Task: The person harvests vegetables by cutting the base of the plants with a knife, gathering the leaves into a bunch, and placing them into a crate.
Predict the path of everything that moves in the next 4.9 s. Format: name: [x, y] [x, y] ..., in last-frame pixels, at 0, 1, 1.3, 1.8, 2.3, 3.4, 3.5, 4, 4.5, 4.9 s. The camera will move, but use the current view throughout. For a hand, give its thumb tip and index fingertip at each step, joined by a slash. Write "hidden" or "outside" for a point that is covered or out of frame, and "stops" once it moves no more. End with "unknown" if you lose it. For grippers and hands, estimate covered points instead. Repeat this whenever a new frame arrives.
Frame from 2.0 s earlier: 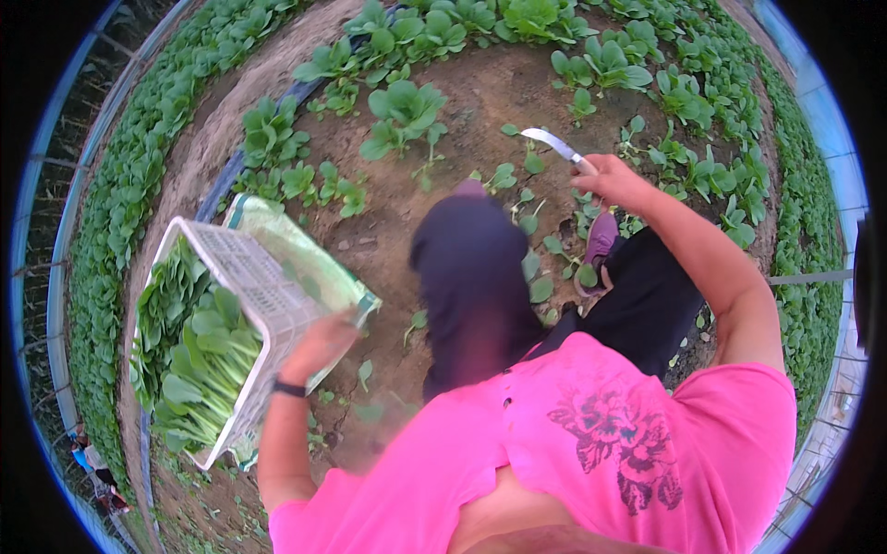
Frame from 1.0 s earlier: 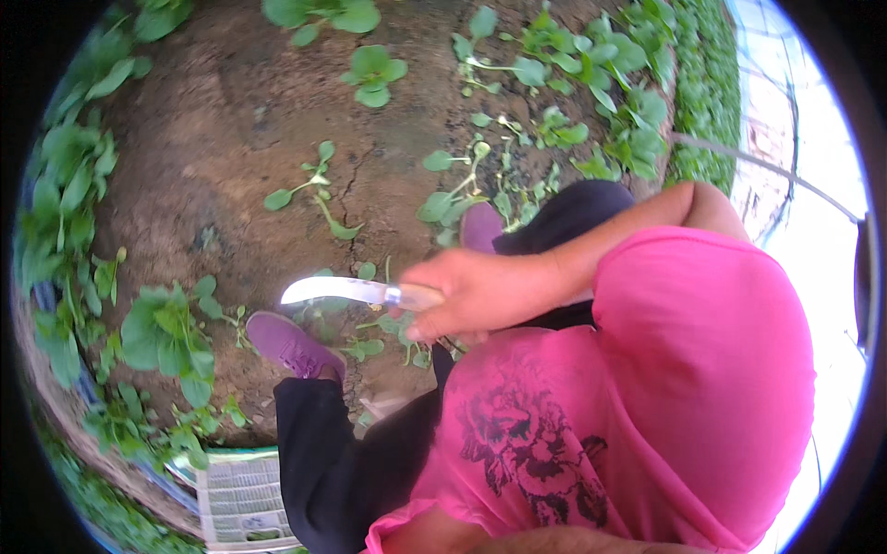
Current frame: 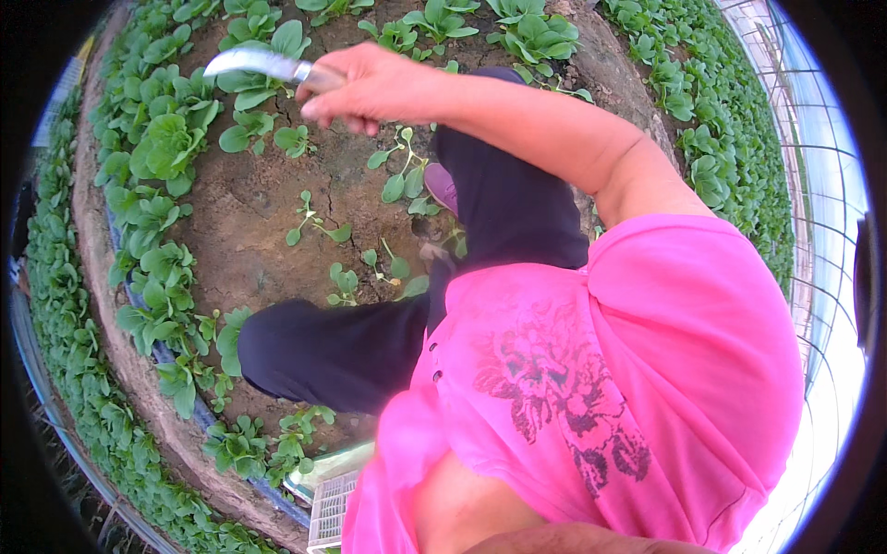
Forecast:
curved knife with wooden handle: [280, 68] [554, 105] [555, 88] [532, 83] [522, 75] [554, 59] [552, 57] [548, 61] [563, 69] [551, 71]
bunch of bok choy: [534, 35] [534, 35] [534, 35] [509, 35] [505, 38] [541, 57] [526, 65] [531, 83] [547, 65] [506, 21]
left hand: [334, 358]/[332, 351] [307, 160]/[297, 140] [521, 89]/[524, 73] [498, 60]/[500, 61] [496, 63]/[496, 61] [541, 62]/[548, 52] [525, 70]/[524, 63] [532, 82]/[531, 85] [548, 80]/[549, 86] [523, 37]/[523, 38]
right hand: [308, 115]/[303, 106] [553, 113]/[555, 129] [552, 94]/[549, 100] [531, 86]/[525, 96] [521, 80]/[520, 88] [546, 72]/[543, 68] [546, 71]/[541, 67] [542, 73]/[546, 71] [557, 89]/[554, 86] [546, 86]/[547, 87]

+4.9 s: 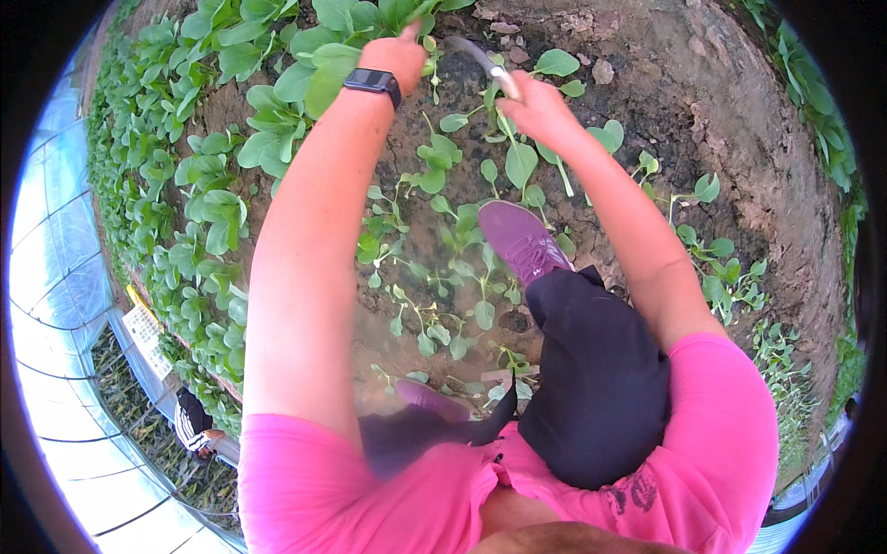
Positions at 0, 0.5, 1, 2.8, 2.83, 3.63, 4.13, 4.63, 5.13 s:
curved knife with wooden handle: [489, 66] [442, 69] [454, 70] [416, 77] [427, 76] [404, 81] [505, 51] [456, 33] [449, 45]
bunch of bok choy: [358, 76] [346, 102] [345, 114] [321, 126] [328, 122] [384, 173] [424, 95] [353, 40] [352, 83]
left hand: [403, 64]/[407, 57] [385, 90]/[385, 87] [383, 102]/[387, 85] [354, 119]/[355, 110] [357, 123]/[358, 111] [415, 164]/[401, 112] [456, 91]/[458, 78] [387, 41]/[394, 35] [383, 79]/[392, 64]
right hand: [500, 104]/[506, 92] [443, 79]/[456, 92] [451, 101]/[463, 96] [422, 90]/[433, 95] [427, 90]/[437, 93] [409, 124]/[413, 122] [489, 88]/[504, 94] [452, 53]/[468, 62] [451, 61]/[466, 64]

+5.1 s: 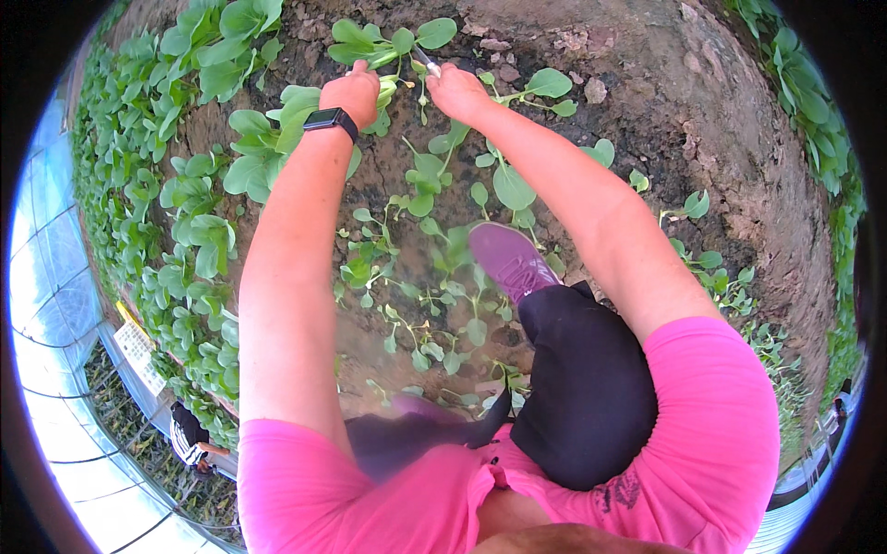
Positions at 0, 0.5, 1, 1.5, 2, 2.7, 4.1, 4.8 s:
curved knife with wooden handle: [425, 61] [448, 63] [366, 135] [354, 158] [339, 182] [348, 182] [355, 103] [312, 145]
bunch of bok choy: [326, 108] [353, 168] [360, 251] [291, 228] [291, 247] [298, 252] [302, 186] [263, 216]
left hand: [358, 101]/[367, 84] [381, 162]/[369, 111] [368, 235]/[360, 189] [324, 213]/[323, 197] [314, 238]/[312, 215] [323, 241]/[317, 219] [331, 186]/[324, 142] [281, 211]/[281, 175]
right hand: [428, 79]/[443, 80] [437, 100]/[441, 93] [385, 175]/[384, 168] [361, 178]/[379, 178] [345, 194]/[357, 185] [358, 193]/[368, 186] [358, 142]/[371, 140] [317, 154]/[333, 168]

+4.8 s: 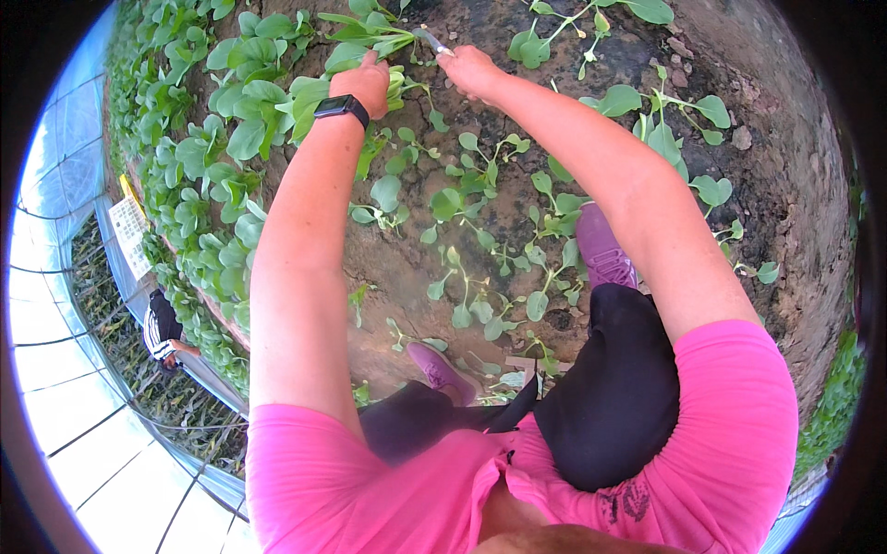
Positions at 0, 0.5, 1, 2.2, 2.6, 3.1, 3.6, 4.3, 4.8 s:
curved knife with wooden handle: [435, 44] [436, 57] [489, 40] [584, 75] [523, 155] [562, 118] [429, 147] [399, 136] [419, 131]
bunch of bok choy: [341, 102] [345, 115] [413, 176] [441, 233] [519, 261] [527, 268] [340, 187] [333, 197] [345, 204]
left hand: [368, 104]/[380, 65] [374, 112]/[377, 73] [443, 192]/[440, 109] [447, 215]/[449, 157] [536, 260]/[536, 197] [549, 262]/[547, 210] [369, 199]/[375, 160] [355, 193]/[357, 176] [367, 198]/[369, 184]
right hand: [438, 57]/[448, 78] [446, 76]/[457, 77] [477, 67]/[480, 62] [577, 122]/[585, 117] [548, 198]/[555, 191] [561, 165]/[566, 154] [434, 170]/[459, 160] [406, 147]/[421, 142] [434, 140]/[435, 129]

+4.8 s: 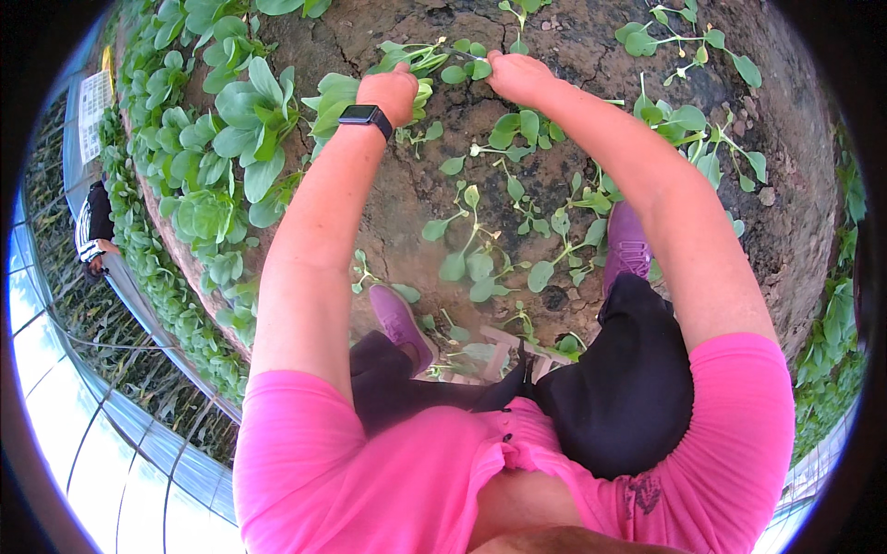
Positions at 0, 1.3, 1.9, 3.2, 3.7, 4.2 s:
curved knife with wooden handle: [481, 57] [470, 56] [471, 64] [212, 272] [277, 307] [353, 110]
bunch of bok choy: [363, 102] [351, 117] [357, 115] [276, 343] [313, 356] [291, 200]
left hand: [393, 104]/[400, 90] [379, 131]/[385, 98] [387, 129]/[394, 85] [247, 344]/[249, 264] [313, 369]/[303, 320] [335, 197]/[334, 174]
right hand: [496, 71]/[497, 63] [490, 72]/[501, 66] [484, 78]/[492, 73] [266, 316]/[266, 280] [324, 332]/[329, 310] [362, 131]/[384, 126]

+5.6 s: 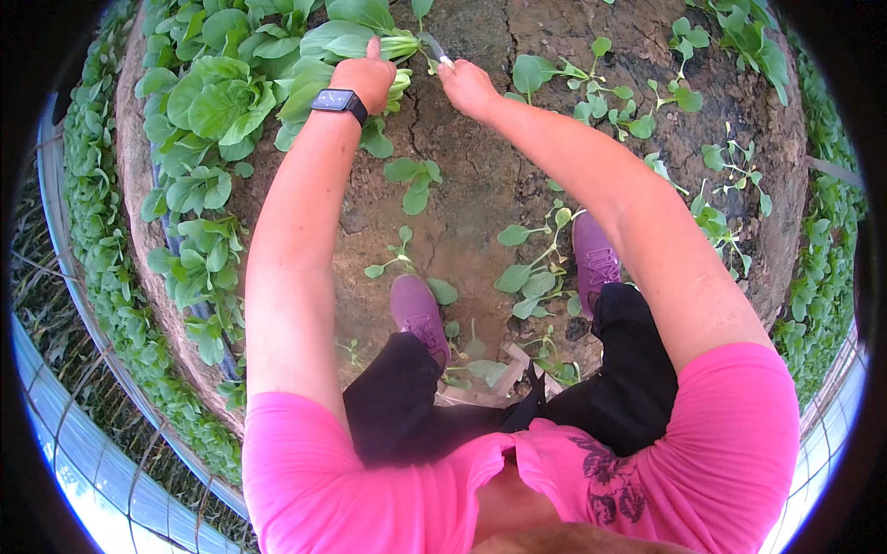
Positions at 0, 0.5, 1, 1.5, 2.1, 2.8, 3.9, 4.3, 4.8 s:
curved knife with wooden handle: [438, 53] [430, 55] [444, 73] [315, 38] [238, 436] [239, 494] [287, 529] [276, 539] [311, 553]
bunch of bok choy: [340, 94] [344, 99] [336, 114] [290, 278] [302, 444] [307, 521] [346, 524] [336, 533] [331, 540]
left hand: [365, 94]/[383, 73] [367, 97]/[380, 79] [359, 109]/[362, 77] [321, 282]/[273, 182] [326, 432]/[286, 426] [307, 522]/[260, 514] [339, 534]/[310, 516] [329, 541]/[316, 530] [312, 549]/[300, 543]
right hand: [439, 66]/[449, 77] [433, 68]/[440, 94] [449, 97]/[457, 99] [289, 138]/[304, 88] [280, 457]/[272, 414] [280, 500]/[257, 480] [307, 532]/[301, 518] [298, 541]/[291, 527] [340, 550]/[308, 534]

